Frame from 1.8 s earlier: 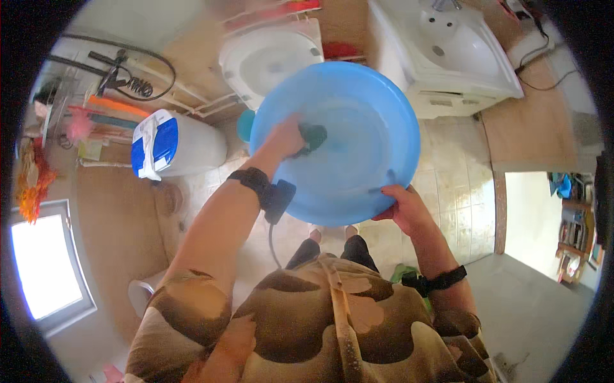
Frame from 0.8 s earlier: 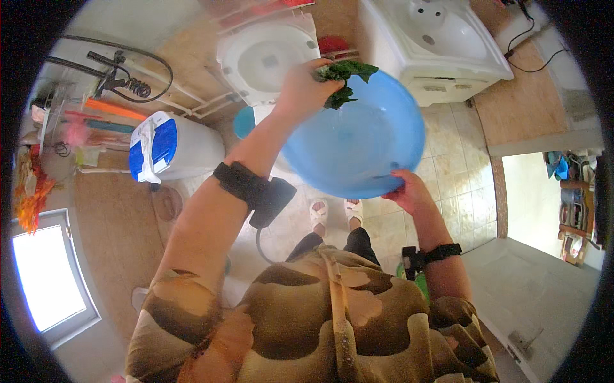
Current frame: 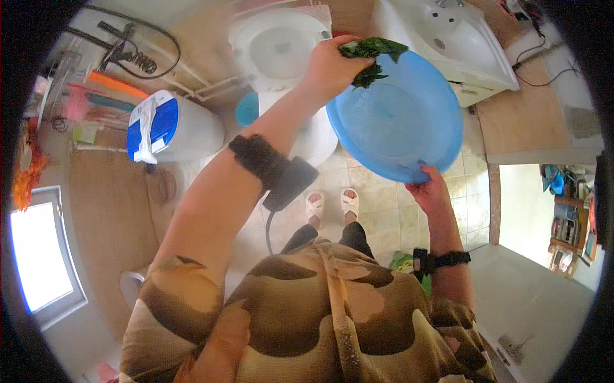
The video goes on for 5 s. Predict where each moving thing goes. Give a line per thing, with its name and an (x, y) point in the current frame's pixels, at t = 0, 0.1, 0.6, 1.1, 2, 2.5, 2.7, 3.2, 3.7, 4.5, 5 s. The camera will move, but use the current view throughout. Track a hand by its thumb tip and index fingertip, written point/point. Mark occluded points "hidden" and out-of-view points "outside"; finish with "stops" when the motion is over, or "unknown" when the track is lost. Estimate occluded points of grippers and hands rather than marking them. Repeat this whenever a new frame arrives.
blue plastic basin: (395, 117) (385, 114) (389, 111) (397, 129) (451, 126) (412, 125) (369, 128) (271, 128) (229, 75) (223, 23) (176, 45)
small handful of dark green leaves: (371, 57) (377, 54) (374, 72) (383, 85) (439, 75) (382, 73) (328, 95) (202, 115) (127, 132) (117, 187) (125, 163)
left hand: (369, 60)/(360, 42) (375, 59)/(366, 42) (373, 78)/(365, 62) (382, 88)/(378, 74) (440, 77)/(428, 62) (387, 74)/(377, 65) (328, 99)/(318, 88) (202, 117)/(200, 109) (127, 136)/(128, 129) (117, 188)/(116, 185) (126, 163)/(125, 157)
right hand: (423, 161)/(416, 154) (418, 159)/(412, 151) (421, 159)/(412, 154) (431, 180)/(420, 171) (483, 172)/(471, 168) (458, 160)/(446, 156) (422, 159)/(412, 157) (323, 140)/(321, 141) (260, 86)/(269, 86) (244, 26)/outside (215, 51)/(203, 20)

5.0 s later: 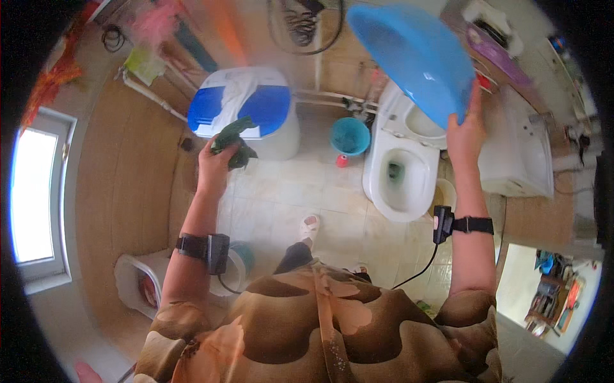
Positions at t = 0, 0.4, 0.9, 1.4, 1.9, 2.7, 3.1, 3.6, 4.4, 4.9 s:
blue plastic basin: (414, 63) (493, 222) (512, 276) (533, 285) (548, 291) (552, 304) (546, 321) (524, 359) outside outside
small handful of dark green leaves: (234, 142) (474, 198) (520, 275) (541, 283) (553, 287) (557, 302) (550, 321) (525, 361) outside outside
left hand: (238, 143)/(235, 133) (475, 205)/(479, 191) (519, 279)/(522, 274) (541, 284)/(542, 282) (553, 288)/(553, 287) (558, 302)/(558, 302) (551, 321)/(550, 321) (526, 360)/(523, 362) outside outside
right hand: (461, 115)/(476, 86) (495, 265)/(487, 257) (499, 308)/(495, 301) (524, 311)/(519, 306) (540, 311)/(537, 307) (546, 319)/(544, 316) (540, 333)/(538, 331) (523, 360)/(519, 359) outside outside

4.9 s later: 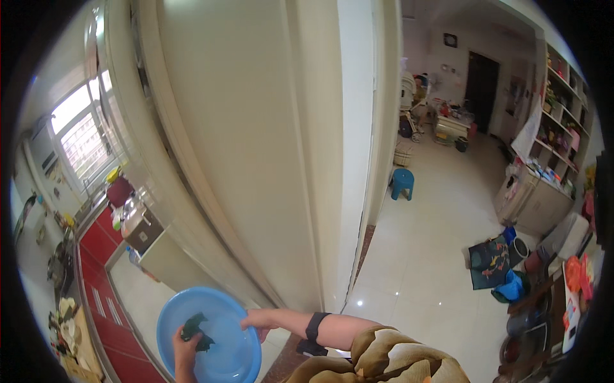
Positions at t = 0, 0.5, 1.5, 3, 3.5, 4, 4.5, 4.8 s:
blue plastic basin: (209, 340) (177, 317) (164, 294) (163, 307) (133, 307) (111, 291) (95, 271) (93, 257)
small handful of dark green leaves: (196, 331) (167, 310) (153, 290) (149, 309) (122, 317) (101, 294) (89, 271) (85, 256)
left hand: (201, 336)/(195, 326) (169, 315)/(166, 306) (151, 294)/(150, 287) (147, 309)/(149, 299) (120, 313)/(122, 312) (102, 291)/(100, 288) (89, 270)/(88, 268) (86, 254)/(85, 252)
right hand: (242, 329)/(240, 329) (207, 315)/(210, 317) (191, 292)/(192, 294) (190, 293)/(193, 294) (145, 291)/(150, 293) (121, 275)/(124, 278) (102, 256)/(105, 259) (99, 244)/(102, 247)

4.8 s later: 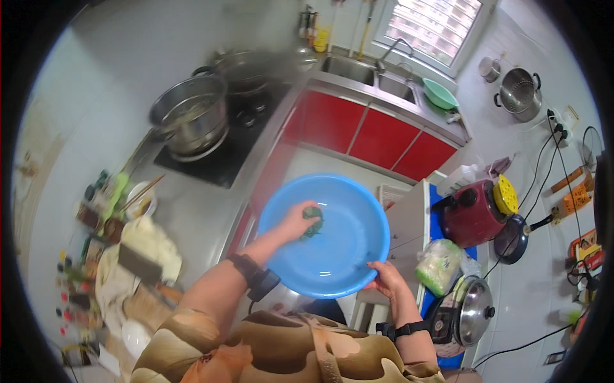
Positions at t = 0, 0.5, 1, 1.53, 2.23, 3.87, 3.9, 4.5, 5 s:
blue plastic basin: (324, 236) (339, 148) (379, 114) (404, 94) (398, 97) (464, 73) (461, 73) (465, 81) (453, 93)
small handful of dark green leaves: (312, 220) (329, 135) (376, 99) (392, 82) (391, 84) (372, 76) (372, 76) (381, 80) (377, 82)
left hand: (319, 220)/(320, 213) (336, 134)/(336, 131) (381, 99)/(380, 96) (395, 82)/(395, 81) (392, 84)/(391, 81) (372, 71)/(371, 71) (373, 72)/(373, 72) (381, 78)/(381, 78) (378, 80)/(377, 80)
right hand: (370, 264)/(364, 262) (375, 168)/(371, 172) (407, 126)/(402, 134) (425, 104)/(419, 108) (417, 105)/(413, 110) (472, 89)/(478, 88) (472, 88)/(478, 86) (476, 94)/(482, 91) (460, 96)/(468, 96)

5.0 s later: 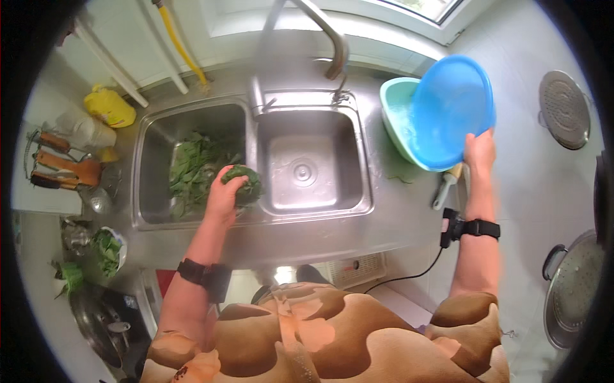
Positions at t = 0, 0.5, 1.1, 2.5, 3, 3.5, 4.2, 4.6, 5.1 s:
blue plastic basin: (453, 113) (462, 133) (451, 122) (507, 117) (356, 163) (317, 152) (307, 161) stops
small handful of dark green leaves: (244, 185) (248, 180) (252, 184) (246, 207) (197, 226) (183, 243) (279, 200) (377, 221) (405, 336)
left hand: (244, 178)/(242, 168) (251, 171)/(248, 160) (255, 172)/(253, 161) (251, 189)/(252, 178) (206, 207)/(204, 192) (198, 225)/(197, 212) (272, 179)/(278, 167) (345, 186)/(353, 178) (375, 251)/(388, 247)
right hand: (473, 135)/(488, 128) (484, 174)/(479, 173) (482, 172)/(476, 169) (528, 178)/(544, 165) (415, 190)/(415, 186) (355, 183)/(354, 190) (367, 187)/(354, 181) (346, 206)/(359, 185) (364, 278)/(394, 262)

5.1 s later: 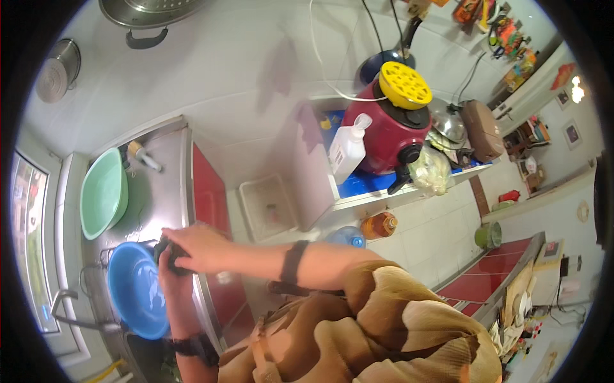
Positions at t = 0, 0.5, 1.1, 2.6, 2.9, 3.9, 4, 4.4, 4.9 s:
small handful of dark green leaves: (173, 255) (199, 313) (134, 297) hidden hidden (158, 295) stops
white bowl: outside outside outside outside outside outside outside (146, 340) (152, 337)
large bunch of leafy greens: outside outside outside outside outside outside outside (127, 346) (107, 278)
left hand: (166, 250)/(170, 232) (192, 310)/(188, 303) (133, 290)/(125, 289) outside outside outside outside (150, 358)/(150, 339) (159, 358)/(157, 339)
right hand: (182, 263)/(170, 233) (263, 248)/(259, 243) (184, 243)/(181, 239) outside outside outside outside (132, 338)/(114, 337) (103, 268)/(91, 261)

